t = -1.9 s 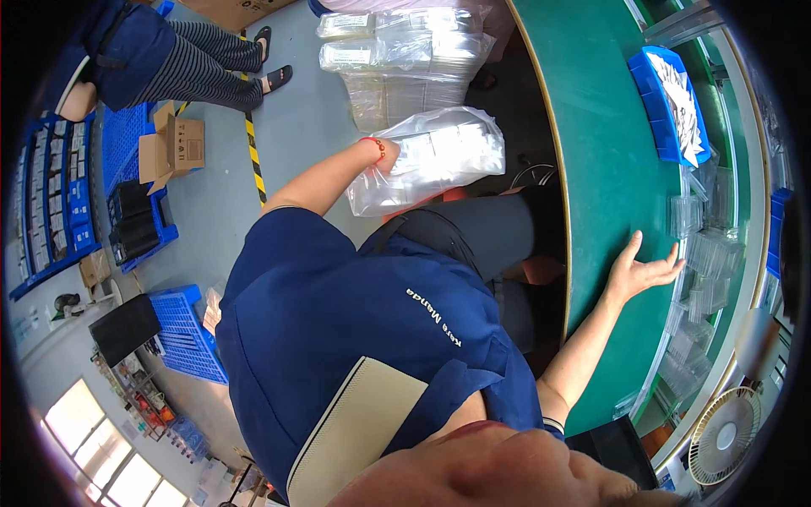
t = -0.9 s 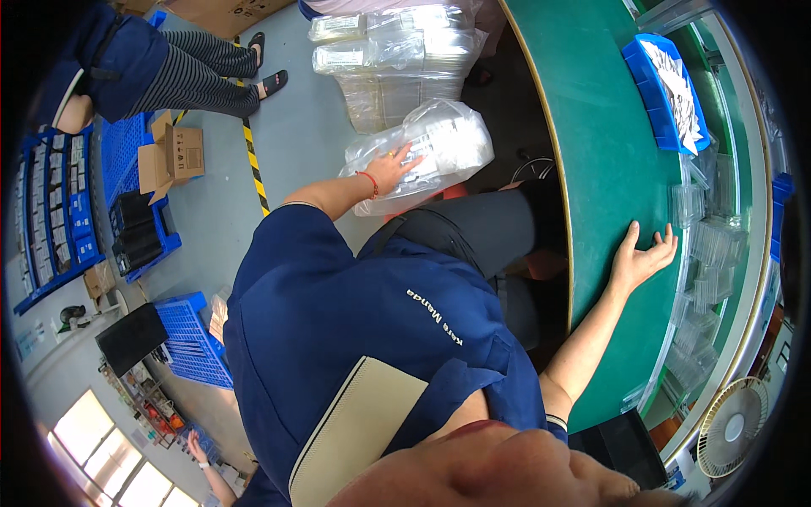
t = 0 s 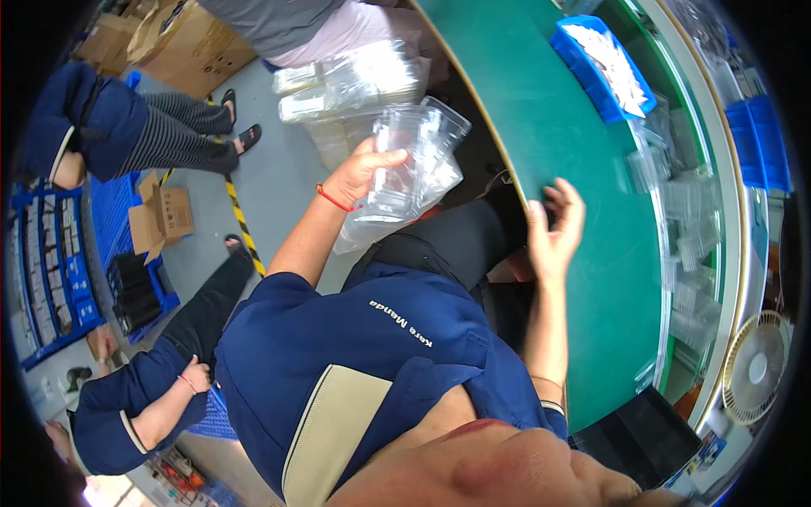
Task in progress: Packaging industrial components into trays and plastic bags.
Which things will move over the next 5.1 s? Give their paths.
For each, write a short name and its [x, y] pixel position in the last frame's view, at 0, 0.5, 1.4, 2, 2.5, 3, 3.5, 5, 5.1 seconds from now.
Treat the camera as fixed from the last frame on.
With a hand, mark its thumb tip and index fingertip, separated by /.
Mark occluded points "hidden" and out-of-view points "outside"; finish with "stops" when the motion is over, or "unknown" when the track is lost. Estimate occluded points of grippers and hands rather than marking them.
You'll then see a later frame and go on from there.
stack of clear plastic trays: [413, 155] [515, 248] [694, 299] [693, 286] stops
stack of clear plastic trays: hidden hidden hidden hidden hidden hidden [436, 176] [548, 215] [572, 230]
clear plastic bag of trays: [405, 196] [405, 196] [405, 196] [404, 173] [396, 173] [404, 185] stops
left hand: [404, 155]/[412, 141] [519, 263]/[537, 216] [402, 168]/[400, 165] [385, 186]/[380, 185] [419, 175]/[413, 150] [425, 185]/[418, 157] [433, 194]/[428, 183] [537, 206]/[568, 179] [564, 220]/[587, 204]
right hand: [532, 204]/[560, 182] [529, 258]/[555, 211] [703, 290]/[695, 310] [694, 286]/[702, 314] [652, 270]/[672, 283] [649, 269]/[665, 276] [648, 267]/[662, 270] [590, 228]/[619, 196] [607, 239]/[635, 220]

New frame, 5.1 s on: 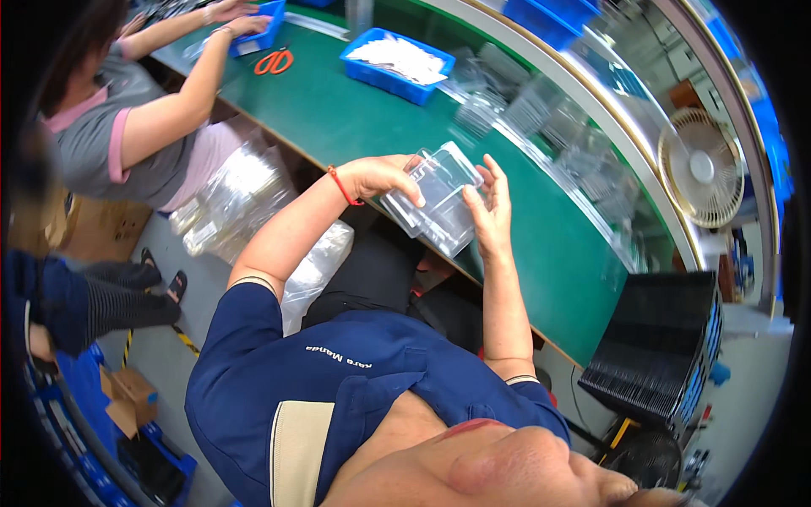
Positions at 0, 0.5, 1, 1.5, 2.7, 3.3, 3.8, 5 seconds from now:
stack of clear plastic trays: [436, 205] [504, 201] [546, 223] [616, 250] [627, 229] stops
thin stack of clear plastic trays: hidden hidden [501, 164] [502, 172] [525, 188] hidden hidden hidden
left hand: [418, 202]/[440, 177] [498, 187]/[493, 167] [498, 172]/[493, 156] [502, 181]/[492, 161] [517, 193]/[519, 181] [521, 235]/[531, 224] [413, 76]/[360, 64] [430, 78]/[401, 52]
right hand: [465, 190]/[488, 159] [514, 214]/[554, 188] [527, 248]/[565, 236] [595, 255]/[626, 269] [538, 211]/[575, 205] [580, 218]/[609, 229] [560, 214]/[590, 215] [559, 221]/[584, 219]

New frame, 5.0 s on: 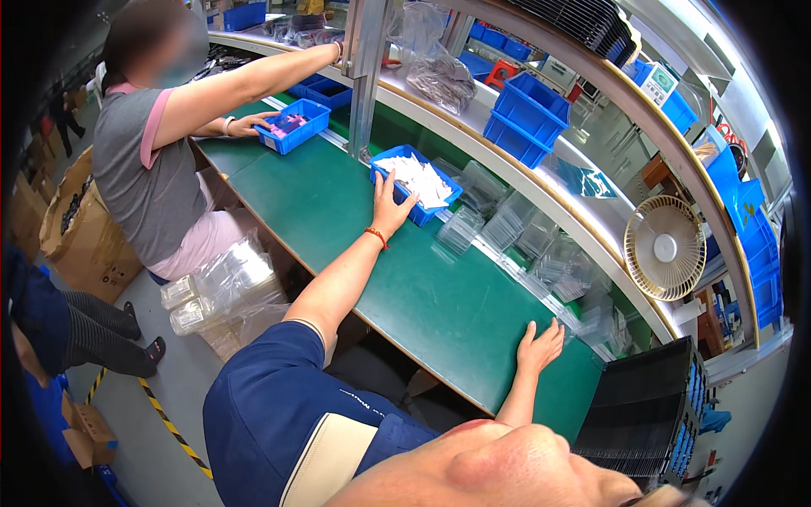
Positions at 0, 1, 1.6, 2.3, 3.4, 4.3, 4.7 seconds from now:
left hand: [417, 196]/[393, 169] [423, 195]/[395, 171] [417, 205]/[388, 179] [409, 204]/[383, 181] [408, 206]/[383, 183] [388, 178]/[379, 161] [379, 88]/[391, 70]
right hand: [534, 325]/[558, 319] [536, 323]/[559, 319] [523, 329]/[546, 323] [350, 392]/[344, 381] [348, 378]/[353, 372] [428, 316]/[432, 298] [427, 318]/[431, 302]

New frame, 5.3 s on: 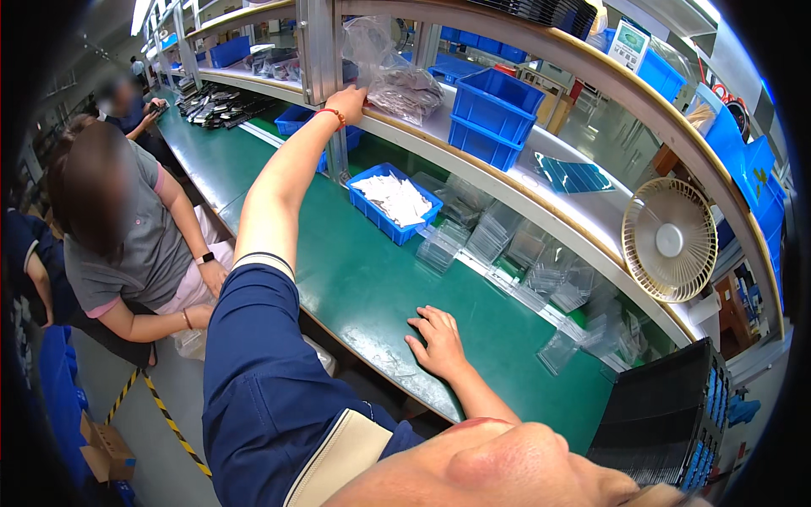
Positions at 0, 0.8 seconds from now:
orange-handled scissors: [365, 99] [539, 239]
left hand: [354, 107]/[360, 95] [486, 239]/[501, 237]

